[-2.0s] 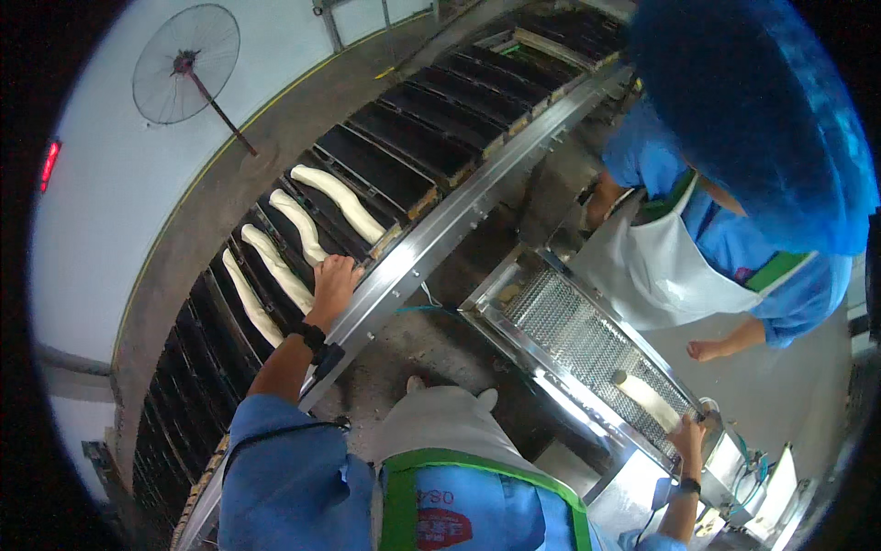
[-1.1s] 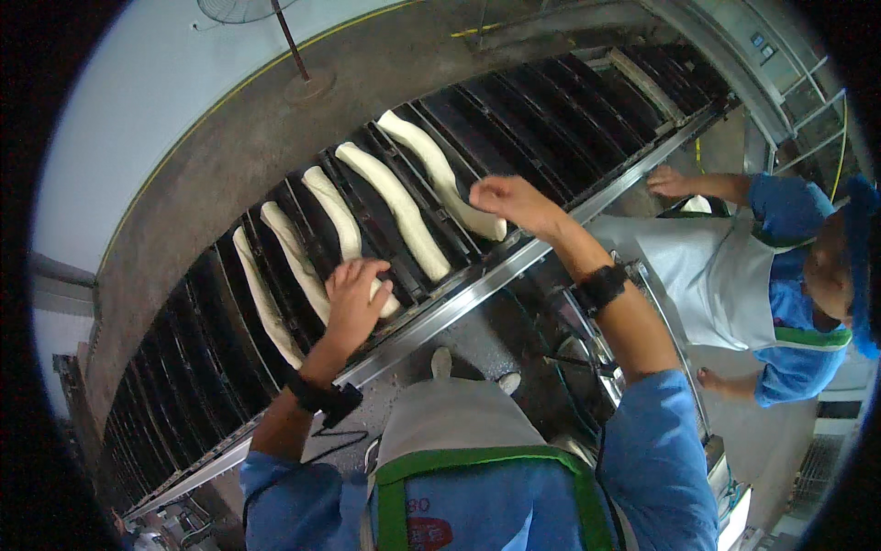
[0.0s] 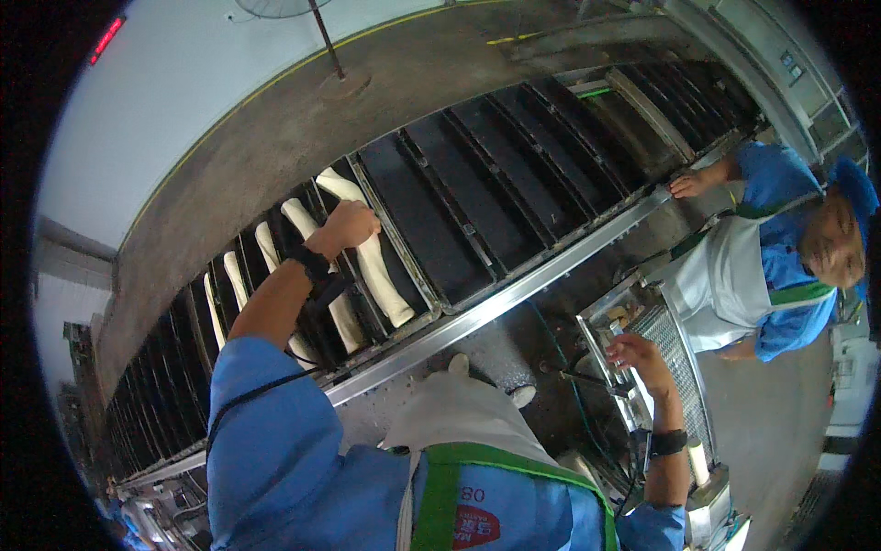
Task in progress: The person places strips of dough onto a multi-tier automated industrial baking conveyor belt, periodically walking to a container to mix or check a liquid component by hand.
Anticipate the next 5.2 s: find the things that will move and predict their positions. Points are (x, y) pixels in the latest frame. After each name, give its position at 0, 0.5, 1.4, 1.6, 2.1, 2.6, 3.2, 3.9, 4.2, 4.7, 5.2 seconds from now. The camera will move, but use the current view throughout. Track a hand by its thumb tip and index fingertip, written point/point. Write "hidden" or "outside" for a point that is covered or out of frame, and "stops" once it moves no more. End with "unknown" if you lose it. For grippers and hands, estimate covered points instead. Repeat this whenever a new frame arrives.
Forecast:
long pale dough strip: (369, 255) (422, 266) (360, 311) (360, 311) (360, 311) (360, 311) hidden hidden hidden hidden hidden
long pale dough strip: (698, 464) (698, 464) (684, 410) (706, 403) (715, 181) (575, 165) (556, 145) (582, 146) (570, 148) (574, 146) (591, 149)
long pale dough strip: hidden hidden hidden hidden hidden hidden (705, 430) (727, 401) (754, 258) (608, 149) (608, 149)
left hand: (370, 227)/(368, 231) (411, 184)/(403, 185) (612, 261)/(610, 259) (625, 261)/(625, 259) (620, 232)/(611, 218) (575, 200)/(551, 184) (561, 165)/(545, 147) (596, 187)/(590, 181) (592, 203)/(588, 198) (602, 210)/(601, 197) (599, 201)/(599, 191)
right hand: (620, 347)/(614, 343) (669, 347)/(664, 344) (704, 440)/(713, 433) (727, 421)/(727, 412) (738, 200)/(728, 196) (671, 224)/(664, 227) (701, 434)/(706, 428) (731, 413)/(736, 407) (767, 266)/(762, 263) (651, 161)/(653, 161) (686, 324)/(682, 324)

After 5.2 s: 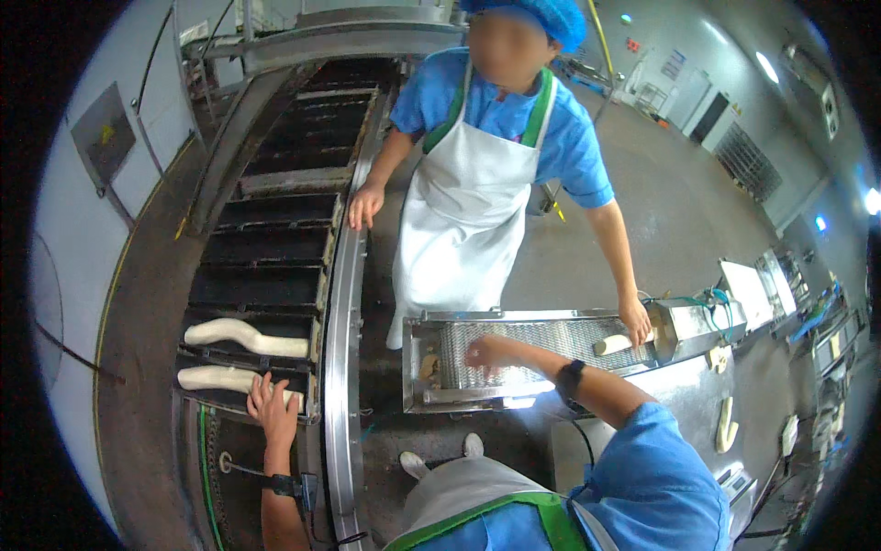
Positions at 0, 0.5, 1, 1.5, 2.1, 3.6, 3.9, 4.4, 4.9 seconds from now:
long pale dough strip: (237, 380) (239, 382) (236, 408) (233, 400) (236, 385) (237, 503) stops
long pale dough strip: hidden hidden hidden hidden (645, 348) (261, 418) stops
long pale dough strip: hidden hidden hidden hidden hidden hidden hidden (648, 291) (628, 309)
left hand: (293, 396)/(285, 386) (265, 379)/(264, 380) (251, 409)/(251, 408) (233, 396)/(234, 394) (237, 393)/(234, 391) (275, 414)/(267, 406) (278, 414)/(265, 400) (349, 348)/(340, 328) (370, 400)/(353, 381)
right hand: (469, 365)/(468, 364) (576, 376)/(577, 379) (594, 368)/(595, 371) (596, 365)/(597, 366) (638, 347)/(639, 351) (297, 298)/(293, 283) (402, 299)/(399, 299) (595, 312)/(591, 315) (632, 298)/(629, 303)

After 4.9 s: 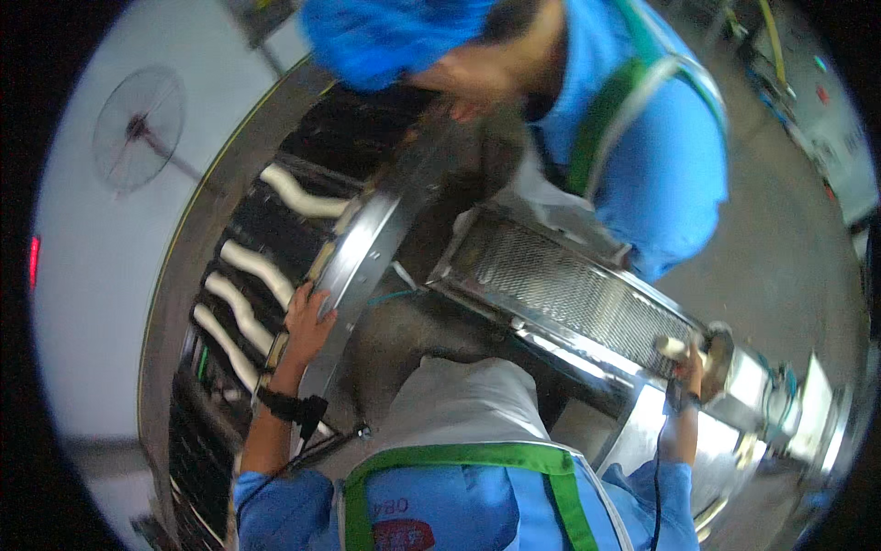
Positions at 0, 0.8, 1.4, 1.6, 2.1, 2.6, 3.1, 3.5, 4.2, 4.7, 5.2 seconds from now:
long pale dough strip: (674, 349) (657, 364) (249, 261) (262, 265) (273, 254) (285, 280) (276, 270) (233, 346) stops
long pale dough strip: hidden hidden hidden hidden (675, 352) (675, 352) (675, 352) (665, 339) (641, 320) (625, 284) (446, 84)
left hand: (334, 317)/(326, 294) (314, 308)/(309, 289) (271, 358)/(266, 342) (259, 366)/(254, 349) (265, 339)/(261, 322) (257, 251)/(252, 229) (256, 228)/(255, 214) (329, 231)/(327, 214) (341, 249)/(323, 228) (351, 245)/(337, 226) (360, 236)/(353, 219)
right hand: (688, 339)/(684, 340) (669, 407)/(666, 391) (285, 267)/(288, 253) (302, 280)/(302, 266) (310, 291)/(288, 281) (385, 318)/(372, 295) (587, 347)/(596, 336) (664, 366)/(680, 341) (650, 331)/(654, 318) (644, 303)/(643, 291) (466, 102)/(465, 93)

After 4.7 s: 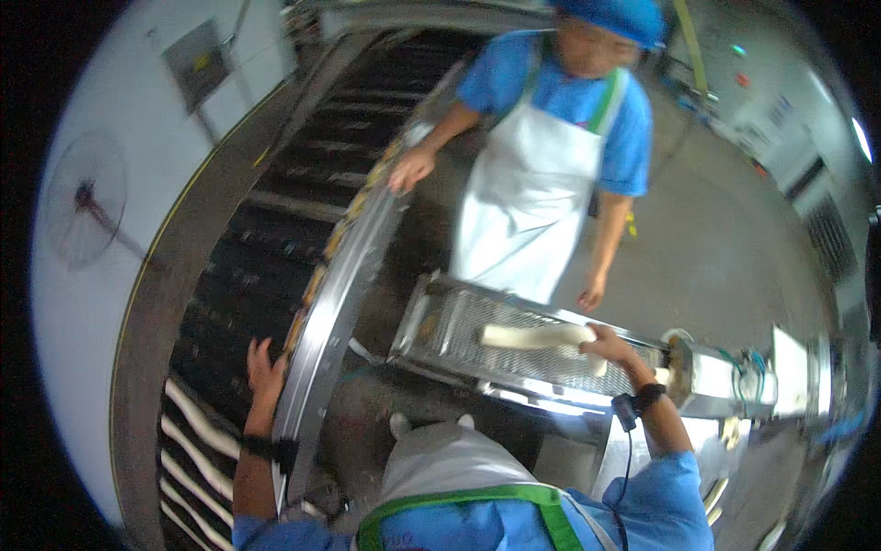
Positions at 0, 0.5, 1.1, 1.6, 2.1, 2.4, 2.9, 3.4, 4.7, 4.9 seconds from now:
long pale dough strip: (557, 336) (335, 190) (305, 216) (305, 216) (304, 251) (306, 256) (313, 253) (307, 238) (258, 192) (258, 186)
long pale dough strip: hidden hidden hidden hidden hidden (660, 343) (647, 337) (630, 350) (374, 127) (302, 212)
left hand: (284, 357)/(268, 339) (288, 350)/(280, 333) (331, 265)/(316, 250) (306, 301)/(292, 290) (309, 304)/(286, 298) (312, 300)/(288, 291) (307, 268)/(297, 272) (307, 283)/(287, 278) (323, 285)/(294, 270) (326, 281)/(297, 266)
right hand: (582, 348)/(579, 336) (356, 206)/(356, 194) (407, 241)/(409, 229) (525, 306)/(526, 307) (543, 313)/(542, 313) (551, 330)/(553, 325) (620, 357)/(630, 348) (654, 362)/(661, 346) (375, 125)/(382, 126) (322, 196)/(329, 192)

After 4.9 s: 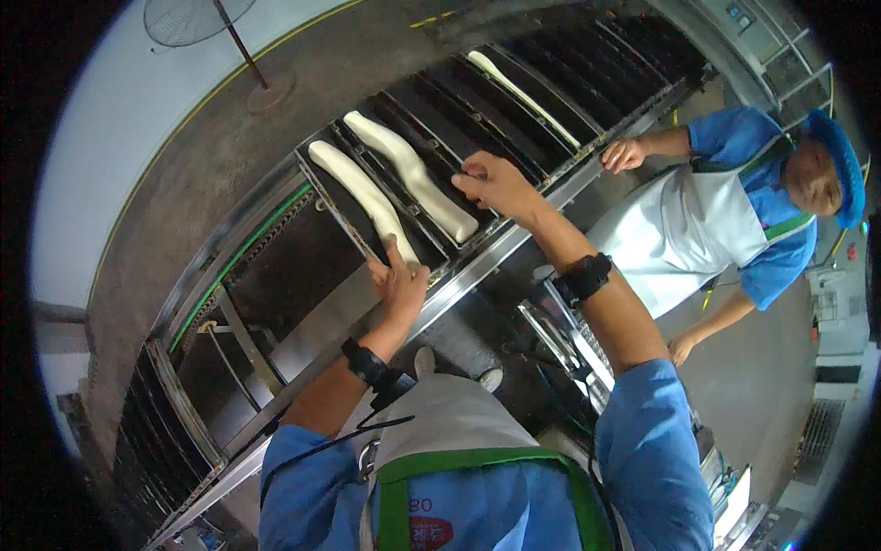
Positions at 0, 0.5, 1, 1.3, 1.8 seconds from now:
long pale dough strip: (369, 197) (437, 204) (466, 224) (464, 218) (406, 212)
long pale dough strip: hidden (694, 436) (683, 436) (668, 426) (688, 408)
left hand: (419, 270)/(386, 237) (393, 251)/(369, 223) (405, 232)/(382, 209) (393, 234)/(369, 213) (368, 257)/(341, 238)
right hand: (459, 180)/(467, 169) (591, 323)/(591, 319) (661, 427)/(672, 419) (674, 442)/(676, 438) (691, 426)/(702, 410)

